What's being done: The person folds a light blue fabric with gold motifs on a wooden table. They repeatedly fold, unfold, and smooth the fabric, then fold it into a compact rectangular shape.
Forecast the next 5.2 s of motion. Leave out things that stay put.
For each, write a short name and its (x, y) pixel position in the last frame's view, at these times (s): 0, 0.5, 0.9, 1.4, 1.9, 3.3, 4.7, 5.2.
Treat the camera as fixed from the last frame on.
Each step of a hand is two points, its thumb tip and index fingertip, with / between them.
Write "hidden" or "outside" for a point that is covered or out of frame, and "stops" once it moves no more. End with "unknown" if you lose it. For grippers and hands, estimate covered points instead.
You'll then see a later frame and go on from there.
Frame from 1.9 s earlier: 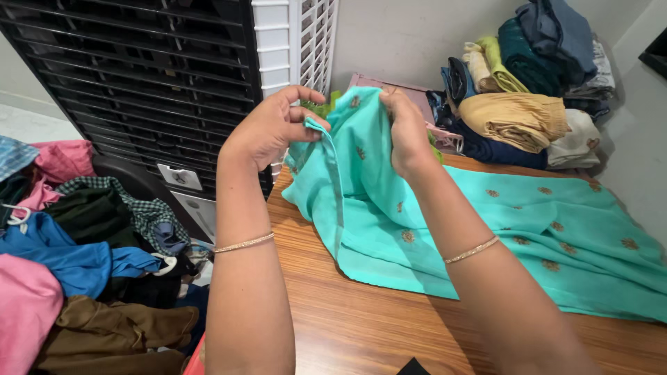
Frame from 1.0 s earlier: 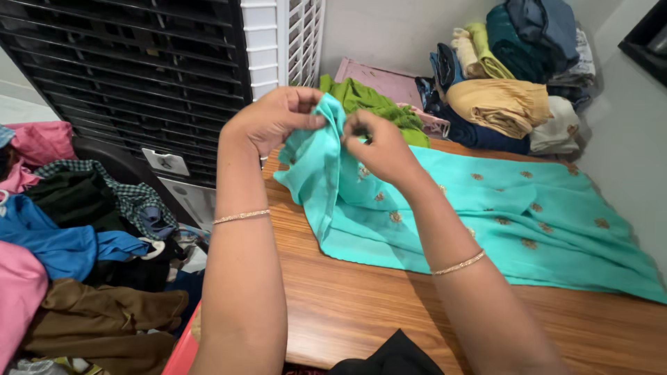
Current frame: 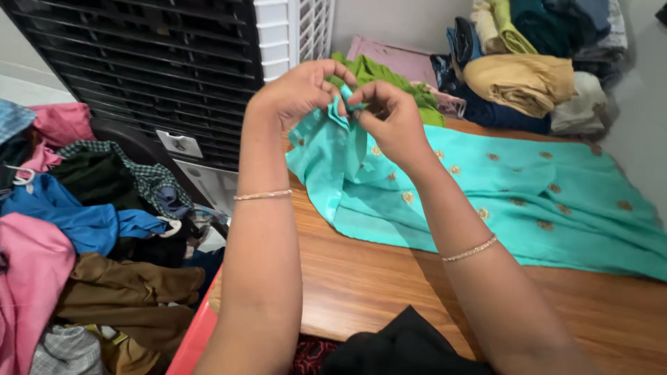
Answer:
light blue fabric with gold motifs: (474, 190) (474, 191) (475, 192) (477, 190) (477, 191) (498, 193) (504, 195) (504, 194)
left hand: (339, 108)/(354, 84) (339, 97)/(353, 75) (352, 99)/(361, 74) (351, 84)/(353, 80) (363, 88)/(360, 81) (335, 164)/(314, 146) (379, 165)/(389, 157) (343, 121)/(344, 124)
right hand: (354, 113)/(351, 100) (346, 115)/(355, 98) (368, 98)/(371, 91) (374, 94)/(367, 83) (373, 94)/(373, 81) (389, 181)/(380, 175) (411, 165)/(410, 158) (415, 163)/(414, 154)

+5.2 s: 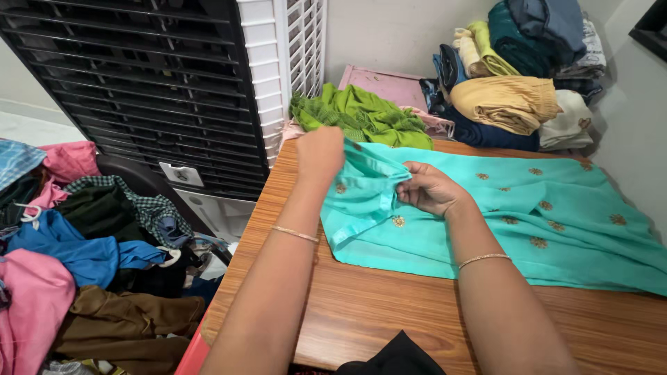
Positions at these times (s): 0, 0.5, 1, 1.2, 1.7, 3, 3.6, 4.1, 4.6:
light blue fabric with gold motifs: (490, 208) (486, 208) (488, 207) (488, 209) (489, 206) (494, 205) (477, 210) (486, 210) (488, 214)
left hand: (332, 145)/(333, 147) (331, 120)/(324, 115) (340, 123)/(335, 128) (327, 142)/(331, 112) (312, 164)/(302, 154) (316, 156)/(312, 149) (307, 109)/(297, 99) (349, 78)/(350, 67) (357, 138)/(369, 137)
right hand: (403, 182)/(401, 173) (400, 179)/(399, 169) (405, 168)/(404, 157) (407, 166)/(407, 155) (407, 163)/(407, 154) (407, 161)/(402, 150) (454, 53)/(444, 41) (492, 61)/(478, 54) (485, 93)/(494, 85)

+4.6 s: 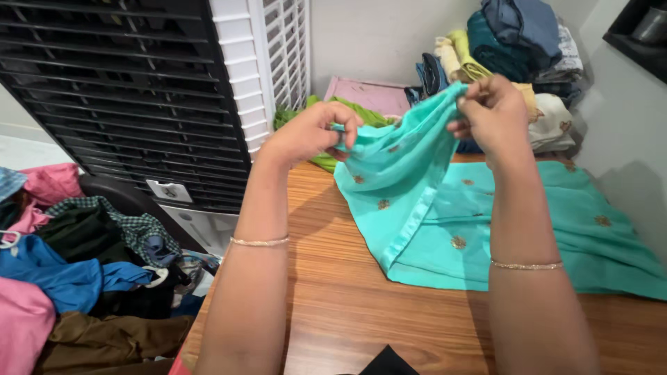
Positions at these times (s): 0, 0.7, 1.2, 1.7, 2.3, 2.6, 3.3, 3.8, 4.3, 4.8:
light blue fabric with gold motifs: (469, 214) (466, 211) (467, 213) (461, 209) (465, 207) (454, 211) (443, 214) (441, 216) (444, 218) (406, 184)
left hand: (340, 144)/(351, 143) (323, 130)/(342, 126) (320, 108)/(319, 97) (333, 72)/(337, 63) (326, 50)/(330, 33) (304, 39)/(307, 16) (246, 152)/(245, 143) (239, 140)/(240, 134) (290, 189)/(301, 177) (227, 131)/(221, 119)
right hand: (461, 98)/(469, 90) (460, 98)/(474, 97) (441, 109)/(453, 108) (471, 95)/(470, 86) (451, 84)/(446, 66) (440, 60)/(440, 81) (246, 247)/(239, 240) (277, 195)/(277, 185) (294, 168)/(293, 156) (409, 195)/(406, 168)

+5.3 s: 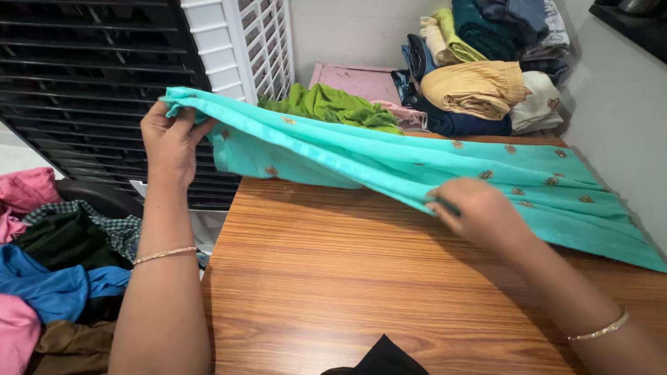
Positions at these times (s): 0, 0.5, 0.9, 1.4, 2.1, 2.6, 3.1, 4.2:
light blue fabric with gold motifs: (427, 169) (427, 171) (420, 178) (418, 180) (425, 173) (420, 166) (418, 189) (408, 180)
left hand: (192, 103)/(194, 101) (175, 115)/(179, 110) (178, 123)/(181, 119) (181, 127)/(184, 129) (177, 126)/(182, 125) (173, 126)/(170, 123) (154, 126)/(172, 139) (166, 141)/(167, 130)
right hand: (429, 209)/(431, 197) (472, 138)/(470, 129) (435, 178)/(434, 167) (433, 170)/(432, 166) (475, 132)/(475, 128) (476, 142)/(467, 130) (439, 200)/(430, 195) (425, 208)/(427, 186)

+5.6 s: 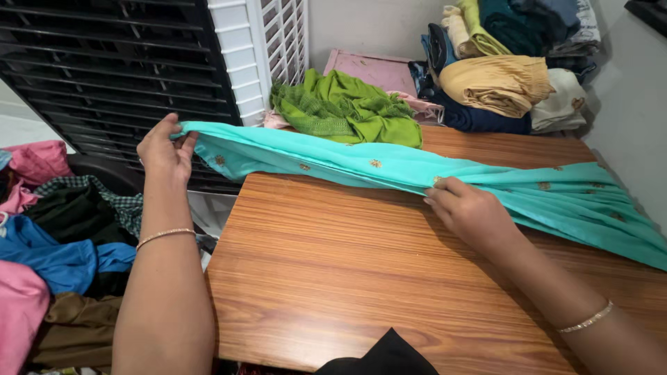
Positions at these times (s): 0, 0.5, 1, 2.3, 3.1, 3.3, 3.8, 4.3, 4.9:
light blue fabric with gold motifs: (422, 172) (420, 93) (430, 181) (438, 209) (441, 205) (454, 201) (433, 199) (437, 203) (439, 203)
left hand: (174, 119)/(174, 115) (174, 22)/(173, 2) (177, 165)/(185, 159) (309, 163)/(291, 142) (335, 176)/(329, 154) (336, 178)/(329, 156) (294, 169)/(286, 147) (285, 168)/(276, 146) (285, 169)/(275, 147)
right hand: (430, 203)/(430, 193) (533, 53)/(521, 42) (426, 213)/(412, 204) (331, 245)/(331, 241) (309, 233)/(314, 232) (390, 173)/(393, 171) (565, 186)/(586, 168) (542, 171)/(550, 162) (502, 168)/(506, 159)

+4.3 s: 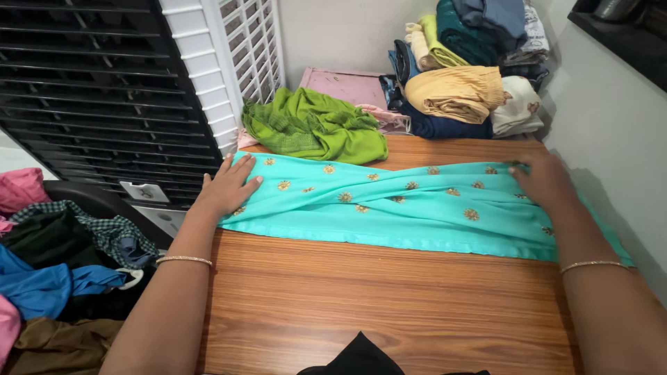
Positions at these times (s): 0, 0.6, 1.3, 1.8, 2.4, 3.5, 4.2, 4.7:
light blue fabric with gold motifs: (412, 206) (413, 207) (420, 203) (427, 211) (464, 195) (416, 207) stops
left hand: (261, 180)/(252, 159) (261, 181)/(251, 159) (266, 167)/(257, 151) (442, 149)/(437, 151) (458, 152)/(458, 152) (288, 239)/(293, 210) (269, 224)/(271, 215) (266, 240)/(273, 225)
right hand: (510, 171)/(516, 161) (472, 170)/(475, 160) (537, 123)/(535, 113) (508, 169)/(510, 144) (388, 187)/(379, 172) (435, 192)/(435, 180) (438, 225)/(431, 216) (419, 250)/(415, 237)

